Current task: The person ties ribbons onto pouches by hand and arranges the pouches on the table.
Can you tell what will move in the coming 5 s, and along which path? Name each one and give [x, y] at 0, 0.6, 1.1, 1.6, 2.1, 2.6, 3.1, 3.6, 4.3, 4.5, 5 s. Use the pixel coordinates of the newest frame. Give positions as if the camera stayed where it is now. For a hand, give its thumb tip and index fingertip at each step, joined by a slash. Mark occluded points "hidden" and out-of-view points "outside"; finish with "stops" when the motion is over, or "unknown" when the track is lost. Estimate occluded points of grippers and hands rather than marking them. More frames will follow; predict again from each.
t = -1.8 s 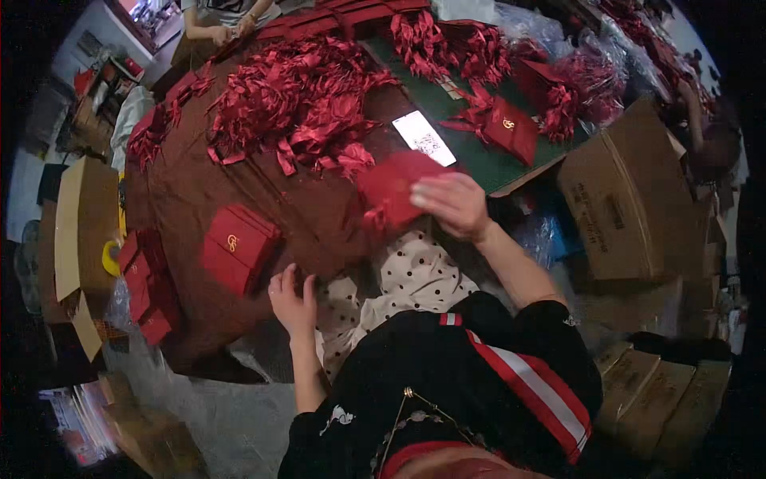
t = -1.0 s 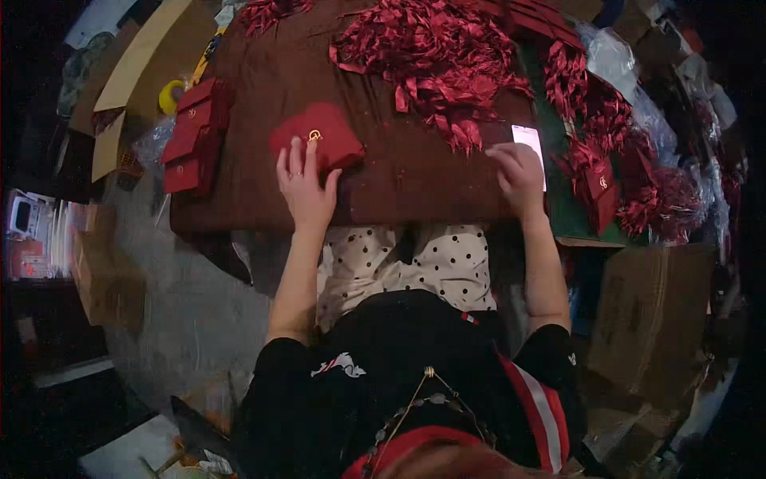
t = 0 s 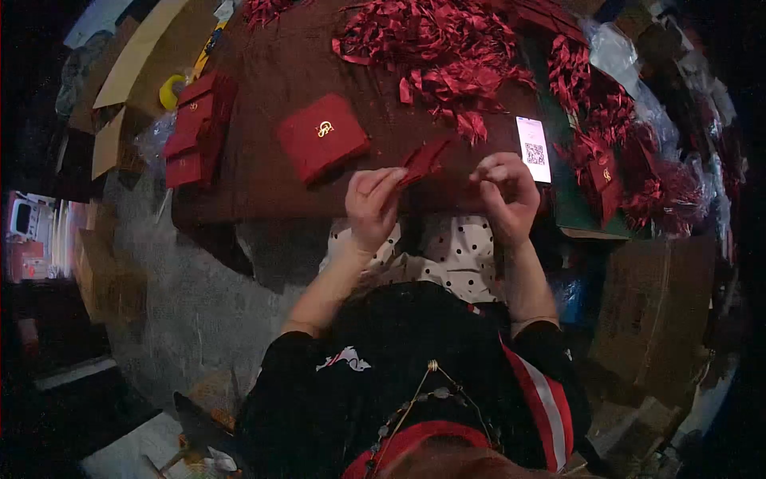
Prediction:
red paper pouch with gold logo: [419, 162] [417, 182] [428, 186] [428, 189] [433, 185] [442, 180] [448, 170] [455, 167] stops
red satin ribbon: [479, 182] [451, 245] [463, 243] [464, 241] [459, 233] [422, 152] [394, 142] [397, 145] stops
left hand: [393, 188]/[400, 171] [403, 180]/[381, 151] [411, 171]/[392, 158] [411, 168]/[398, 153] [414, 179]/[407, 154] [410, 155]/[411, 150] [413, 168]/[402, 146] [411, 192]/[389, 156] [423, 184]/[414, 170] stops
right hand: [483, 184]/[494, 179] [434, 181]/[436, 175] [436, 156]/[438, 149] [420, 162]/[422, 156] [417, 164]/[420, 160] [430, 163]/[431, 152] [435, 153]/[439, 140] [411, 184]/[410, 169] [441, 171]/[443, 162] [439, 172]/[440, 163] [434, 185]/[433, 178]

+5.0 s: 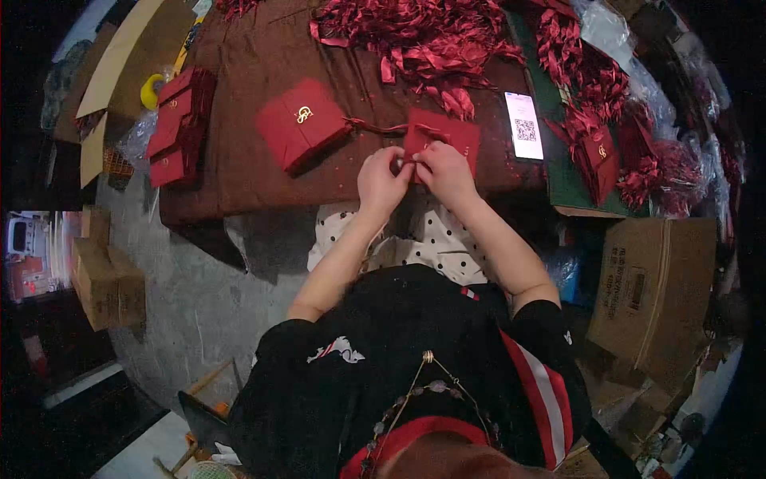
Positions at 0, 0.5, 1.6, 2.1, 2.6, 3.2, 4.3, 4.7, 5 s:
red paper pouch with gold logo: [440, 146] [434, 135] [434, 140] [435, 142] [433, 153] [407, 162] [406, 165] [411, 164] [419, 163]
red satin ribbon: [383, 128] [379, 128] [380, 128] [380, 164] [371, 139] hidden hidden hidden hidden
red satin ribbon: hidden hidden hidden hidden [453, 100] [434, 91] [478, 171] [391, 146] [393, 141]
left hand: [410, 165]/[400, 153] [406, 170]/[396, 153] [398, 165]/[401, 150] [347, 169]/[345, 163] [400, 195]/[413, 171] [389, 127]/[394, 111] [385, 158]/[371, 142] [392, 162]/[381, 142] [397, 161]/[387, 136]
right hand: [419, 165]/[418, 158] [419, 162]/[416, 153] [413, 161]/[414, 147] [421, 164]/[428, 138] [452, 121]/[453, 110] [446, 111]/[438, 107] [396, 145]/[397, 138] stops

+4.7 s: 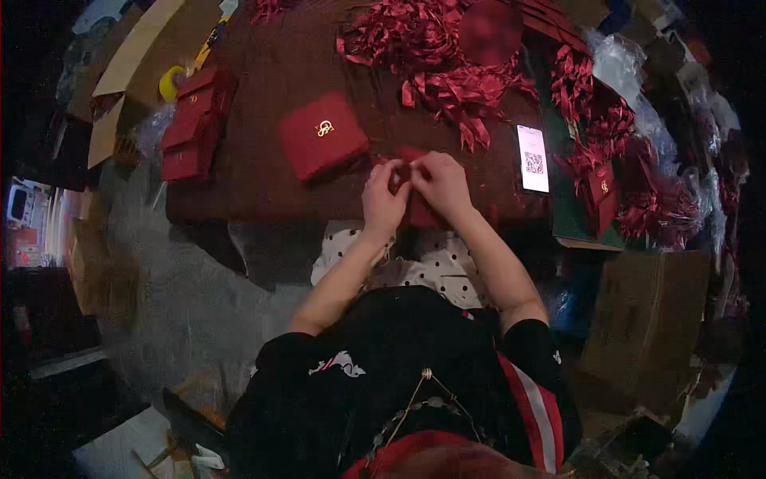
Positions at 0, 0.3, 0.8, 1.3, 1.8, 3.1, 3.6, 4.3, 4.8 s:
red paper pouch with gold logo: [426, 188] [434, 188] [443, 189] [445, 170] [444, 160] [443, 159] [441, 163] stops
red satin ribbon: [408, 169] [411, 165] [425, 159] [407, 133] [442, 154] [407, 143] [404, 144] [398, 146] [402, 151]
left hand: [408, 185]/[399, 164] [412, 184]/[405, 159] [413, 162]/[413, 155] [392, 147]/[388, 126] [418, 175]/[407, 161] [408, 178]/[405, 162] [408, 188]/[400, 167] [406, 189]/[408, 170] [401, 181]/[402, 171]
right hand: [416, 172]/[417, 165] [417, 171]/[419, 163] [428, 170]/[434, 159] [432, 149]/[442, 137] [502, 194]/[485, 182] [418, 175]/[422, 170] [414, 177]/[416, 175] [418, 176]/[422, 170] [419, 184]/[428, 168]

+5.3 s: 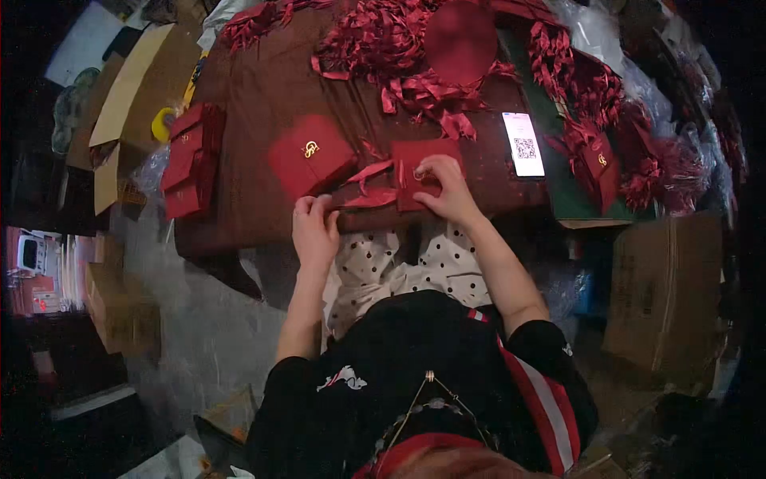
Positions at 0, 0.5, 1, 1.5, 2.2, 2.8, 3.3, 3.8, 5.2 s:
red paper pouch with gold logo: [427, 174] [437, 185] [622, 158] [598, 164] stops
red paper pouch with gold logo: [310, 153] [310, 153] [310, 153] [310, 153] [308, 152] [334, 148] [412, 184] [408, 187] [414, 187]
red satin ribbon: hidden hidden hidden hidden [437, 126] [445, 197] [447, 235] [439, 227] [397, 172]
left hand: [339, 212]/[331, 201] [440, 430]/[398, 270] [330, 263]/[319, 235] [309, 267]/[288, 237] [332, 179]/[312, 155] [309, 173]/[299, 160] [400, 184]/[371, 153] [396, 181]/[377, 159] [401, 186]/[389, 167]
right hand: [418, 197]/[421, 172] [458, 227]/[441, 208] [613, 173]/[614, 158] [531, 147]/[528, 136] [443, 154]/[438, 146] [488, 179]/[492, 167] [422, 178]/[424, 172] [410, 170]/[412, 162] [406, 174]/[408, 167]

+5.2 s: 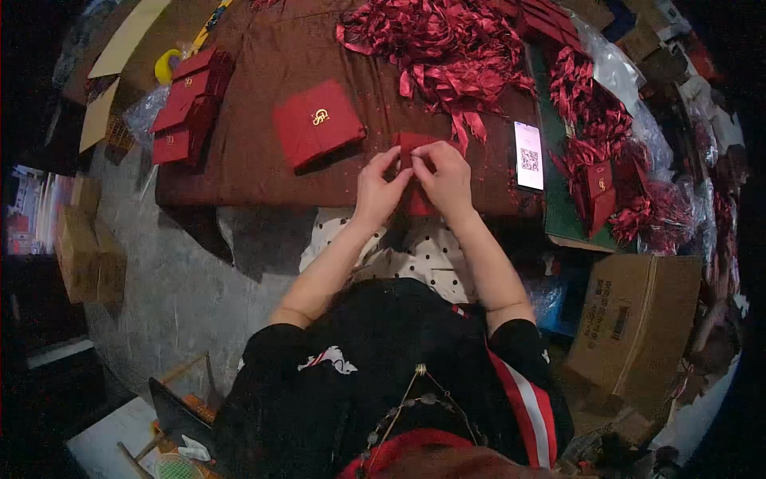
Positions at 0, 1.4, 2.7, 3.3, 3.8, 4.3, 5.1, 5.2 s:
red paper pouch with gold logo: [419, 174] [433, 167] [444, 154] [442, 156] [440, 161] stops
red satin ribbon: [407, 156] [424, 149] [438, 145] [435, 145] [427, 151] [406, 154] [440, 168] [433, 159]
left hand: [408, 170]/[399, 148] [402, 138]/[405, 133] [410, 176]/[400, 158] [409, 180]/[406, 159] [396, 180]/[406, 168] [373, 179]/[380, 167] [406, 180]/[415, 174] [393, 176]/[400, 170]
right hand: [416, 159]/[420, 153] [426, 170]/[432, 141] [422, 170]/[426, 163] [416, 172]/[421, 167] [418, 179]/[422, 171] [442, 184]/[455, 155] [449, 184]/[459, 146] [445, 184]/[461, 144]

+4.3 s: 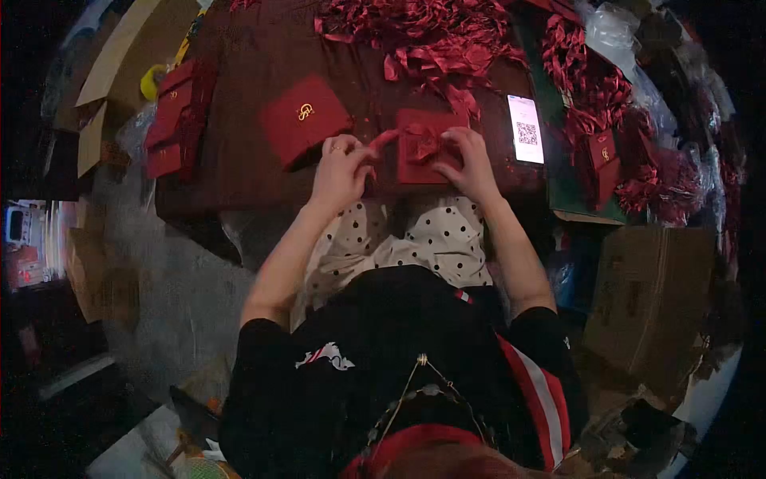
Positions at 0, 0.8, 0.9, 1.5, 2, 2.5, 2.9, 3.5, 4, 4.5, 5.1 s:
red paper pouch with gold logo: [432, 146] [432, 145] [431, 146] [430, 149] [426, 157] [428, 164] [424, 167] [427, 169] [430, 164] [430, 164] [436, 147]
red satin ribbon: [393, 139] [429, 150] [420, 141] [361, 144] [361, 144] hidden hidden hidden hidden hidden hidden
red satin ribbon: hidden hidden hidden [459, 102] [463, 100] [501, 228] [434, 208] [433, 226] [434, 222] [438, 220] [396, 149]
left hand: [363, 168]/[370, 155] [397, 166]/[406, 158] [384, 162]/[390, 156] [397, 198]/[412, 168] [389, 202]/[404, 179] [398, 122]/[395, 118] [408, 152]/[388, 129] [410, 164]/[389, 142] [408, 155]/[396, 140] [404, 158]/[407, 133] [373, 108]/[372, 106]
right hand: [436, 166]/[446, 135] [443, 165]/[448, 126] [438, 166]/[450, 123] [474, 124]/[465, 108] [477, 122]/[479, 114] [495, 165]/[496, 156] [423, 144]/[425, 140] [421, 147]/[423, 138] [419, 150]/[423, 143] [417, 147]/[421, 141] [421, 134]/[429, 120]

